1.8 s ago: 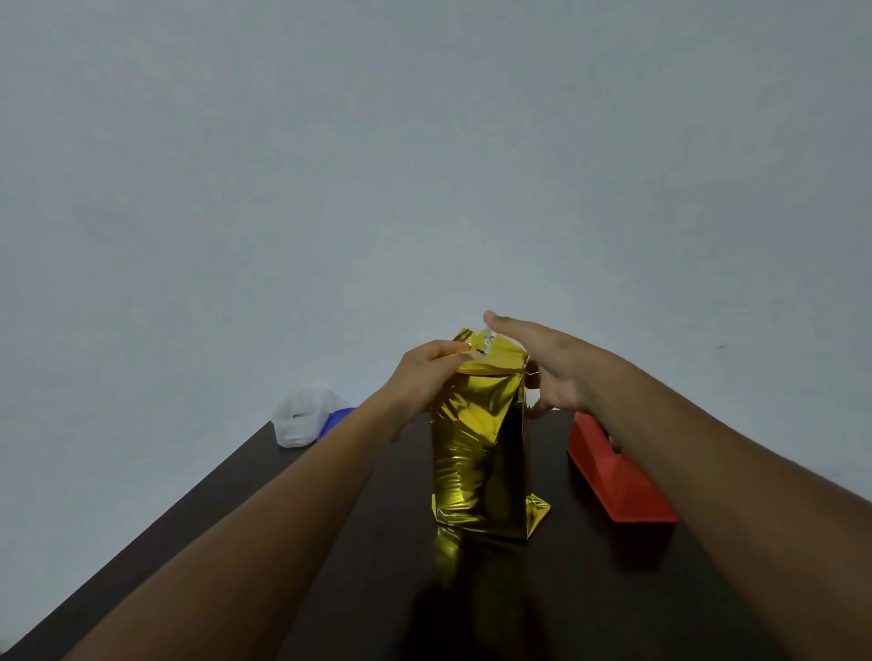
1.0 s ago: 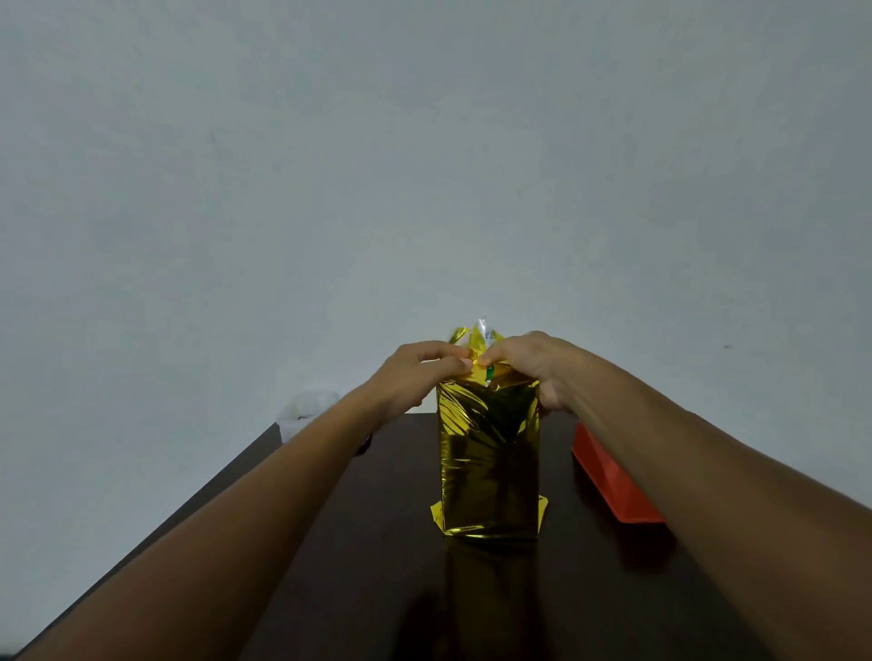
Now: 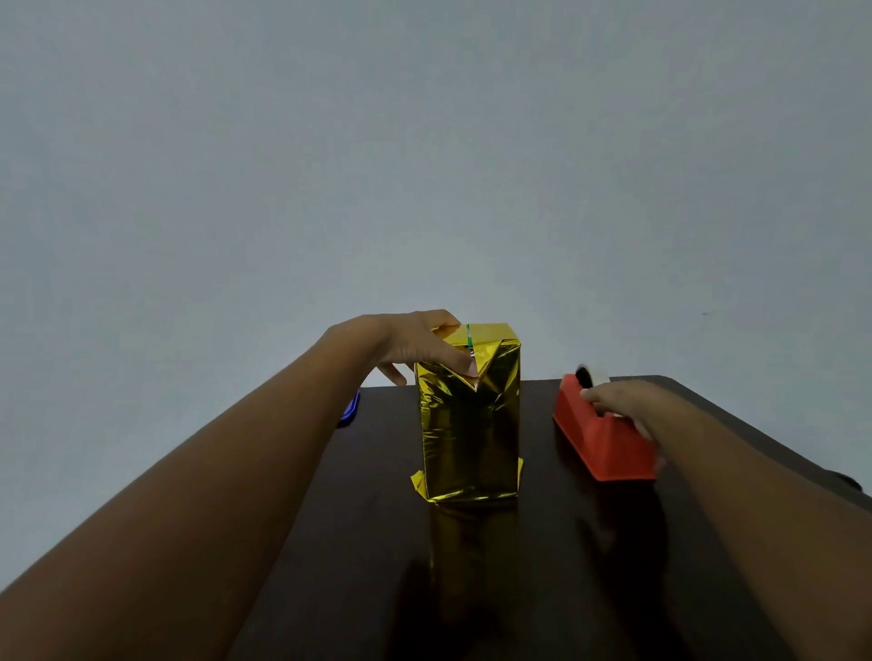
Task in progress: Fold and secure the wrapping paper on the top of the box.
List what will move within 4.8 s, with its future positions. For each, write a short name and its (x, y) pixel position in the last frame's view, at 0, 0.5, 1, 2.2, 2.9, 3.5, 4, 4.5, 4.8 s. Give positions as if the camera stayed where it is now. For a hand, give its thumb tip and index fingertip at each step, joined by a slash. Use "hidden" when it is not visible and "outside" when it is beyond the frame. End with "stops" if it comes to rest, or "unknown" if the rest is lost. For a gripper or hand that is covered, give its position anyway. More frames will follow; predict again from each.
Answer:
box wrapped in gold foil paper: (469, 414) (469, 415) (467, 412) (471, 417) (470, 418) (464, 403) (469, 404) (477, 399) (476, 397)
left hand: (479, 370)/(461, 333) (473, 369)/(462, 336) (473, 375)/(461, 338) (478, 378)/(466, 332) (474, 373)/(463, 330) (446, 318)/(388, 301) (404, 273)/(416, 319) (453, 326)/(455, 298) (471, 310)/(449, 332)
right hand: (576, 398)/(599, 412) (613, 390)/(611, 397) (629, 421)/(618, 438) (449, 333)/(471, 339) (456, 326)/(503, 370) (531, 312)/(521, 342) (465, 318)/(487, 335) (484, 377)/(497, 337) (478, 368)/(507, 316)

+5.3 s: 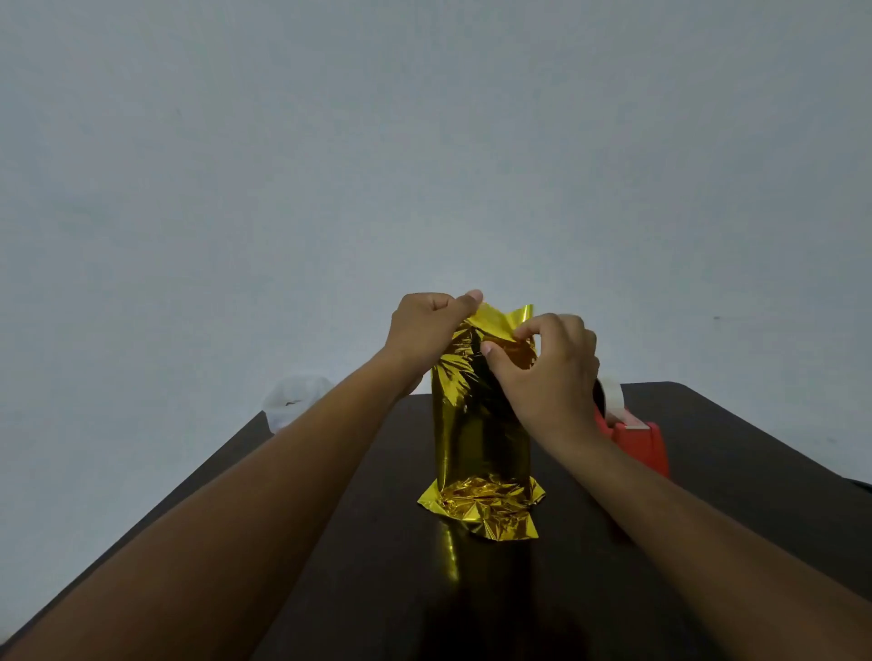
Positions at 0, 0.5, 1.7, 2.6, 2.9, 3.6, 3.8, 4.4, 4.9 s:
left hand: (483, 289)/(439, 335) (491, 334)/(476, 303) (486, 333)/(492, 333) (489, 321)/(485, 342) (486, 330)/(460, 336) (473, 334)/(461, 346) (472, 334)/(464, 347) (472, 331)/(466, 344) (471, 311)/(473, 316)
right hand: (487, 343)/(518, 330) (500, 340)/(502, 331) (499, 347)/(513, 337) (495, 337)/(503, 318) (496, 341)/(496, 339) (520, 313)/(497, 346) (495, 327)/(490, 350) (545, 327)/(541, 343) (529, 312)/(520, 334)

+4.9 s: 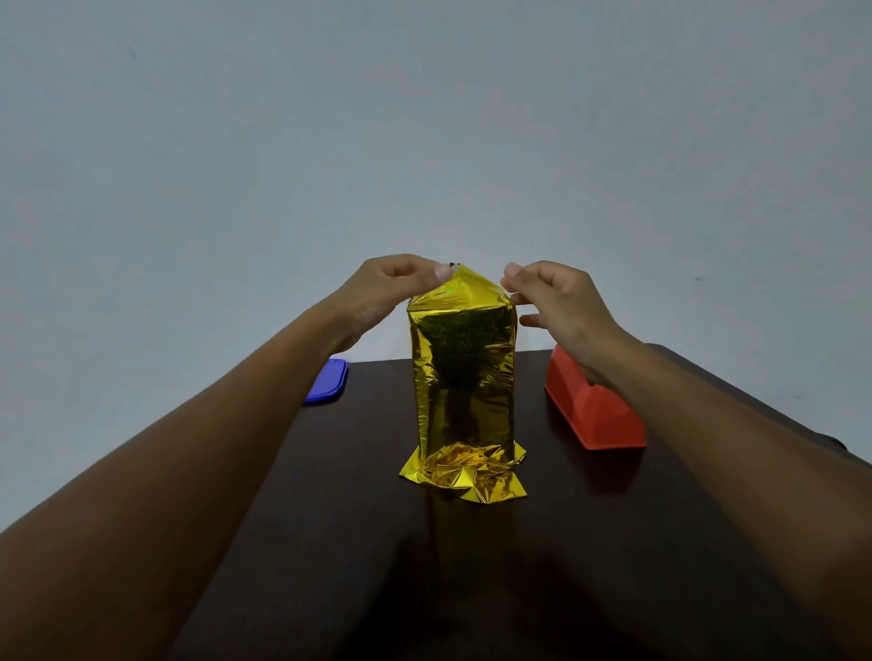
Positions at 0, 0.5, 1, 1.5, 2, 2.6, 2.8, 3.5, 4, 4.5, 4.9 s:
left hand: (449, 264)/(453, 272) (457, 267)/(443, 294) (467, 272)/(466, 259) (474, 278)/(473, 264) (476, 275)/(478, 287) (456, 277)/(449, 273) (449, 287)/(445, 277) (468, 270)/(459, 311) (457, 285)/(439, 311) stops
right hand: (509, 266)/(500, 289) (498, 274)/(498, 296) (488, 295)/(490, 294) (486, 301)/(485, 297) (483, 295)/(488, 302) (480, 292)/(486, 298) (471, 293)/(480, 275) (477, 295)/(503, 267) (503, 269)/(513, 282) (584, 379)/(600, 390) (606, 368)/(596, 380)

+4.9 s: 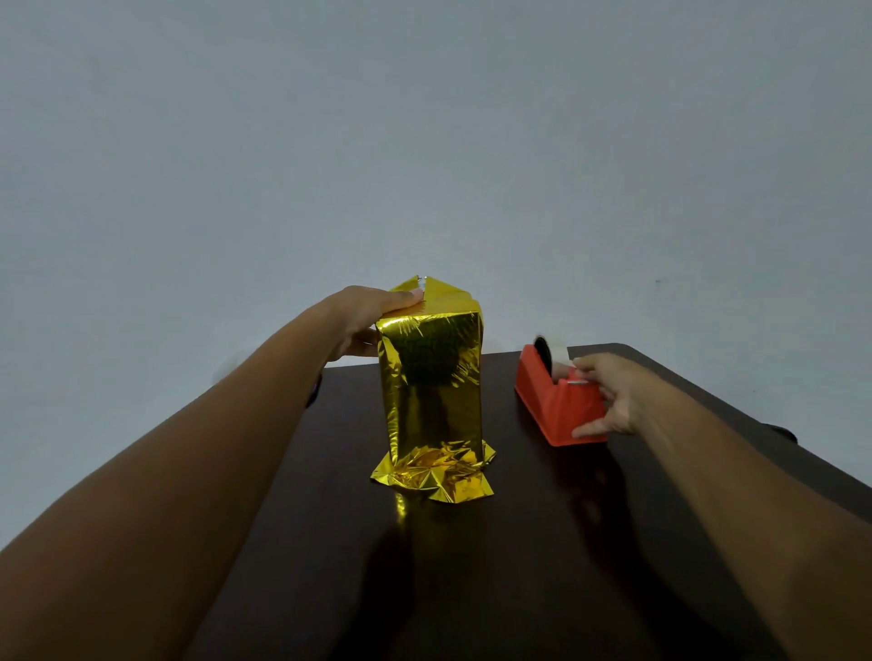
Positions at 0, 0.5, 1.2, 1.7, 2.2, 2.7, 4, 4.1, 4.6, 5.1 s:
right hand: (569, 367)/(559, 378) (572, 387)/(574, 400) (578, 391)/(575, 407) (519, 292)/(509, 293) (419, 288)/(404, 249) (456, 291)/(489, 291) (580, 382)/(580, 401) (585, 391)/(590, 405) (513, 295)/(509, 298) (401, 296)/(390, 238)

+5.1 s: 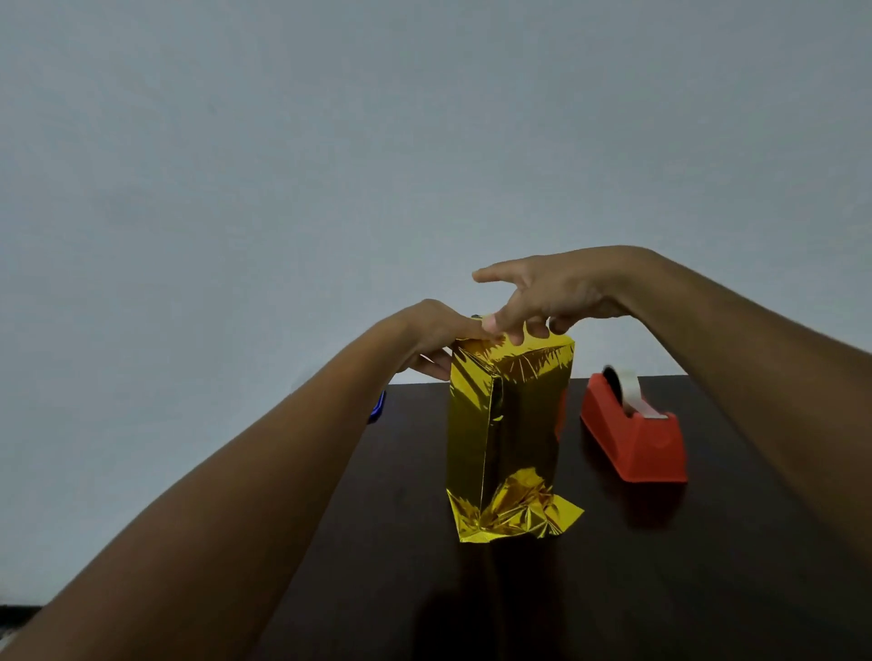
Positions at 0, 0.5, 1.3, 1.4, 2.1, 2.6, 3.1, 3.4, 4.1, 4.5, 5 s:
box wrapped in gold foil paper: (507, 431) (500, 433) (516, 419) (515, 416) (502, 430) (501, 420) (506, 420) (503, 411) stops
left hand: (495, 327)/(477, 348) (482, 341)/(472, 358) (529, 302)/(506, 314) (511, 317)/(508, 299) (491, 319)/(502, 325) (485, 286)/(481, 331) (487, 297)/(481, 322) (490, 308)/(484, 323) (504, 312)/(484, 334) (500, 318)/(481, 336) (496, 321)/(478, 339)
right hand: (484, 328)/(471, 272) (471, 348)/(526, 304) (530, 328)/(528, 340) (528, 328)/(529, 337) (524, 284)/(502, 326) (493, 318)/(499, 323) (507, 298)/(519, 319) (507, 311)/(518, 306) (509, 317)/(518, 323) (516, 314)/(521, 326) (605, 407)/(642, 422)

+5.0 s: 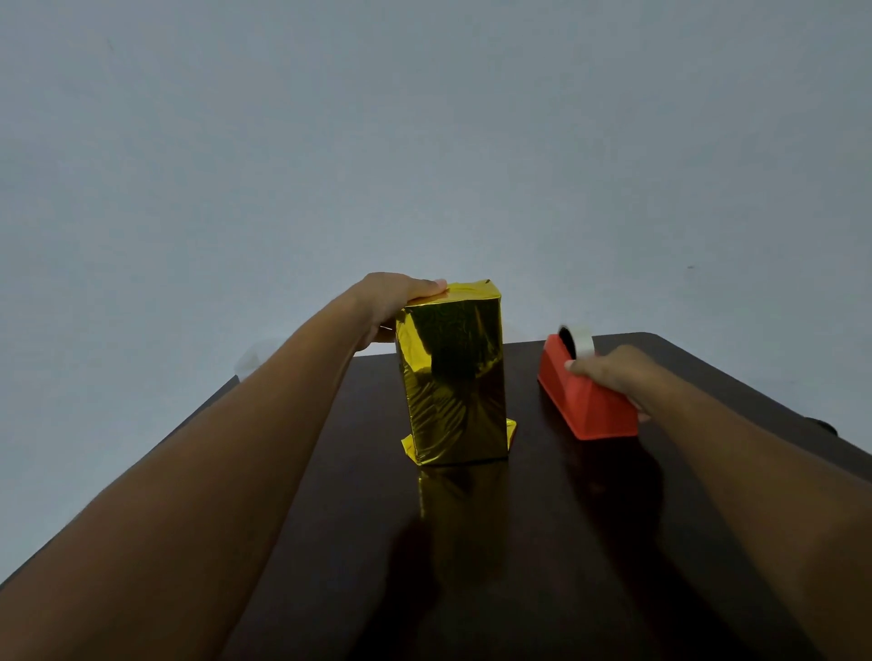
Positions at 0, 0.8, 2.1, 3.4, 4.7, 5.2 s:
right hand: (560, 367)/(595, 380) (608, 375)/(600, 396) (613, 380)/(607, 408) (447, 288)/(498, 280) (607, 374)/(611, 393) (618, 366)/(612, 382)

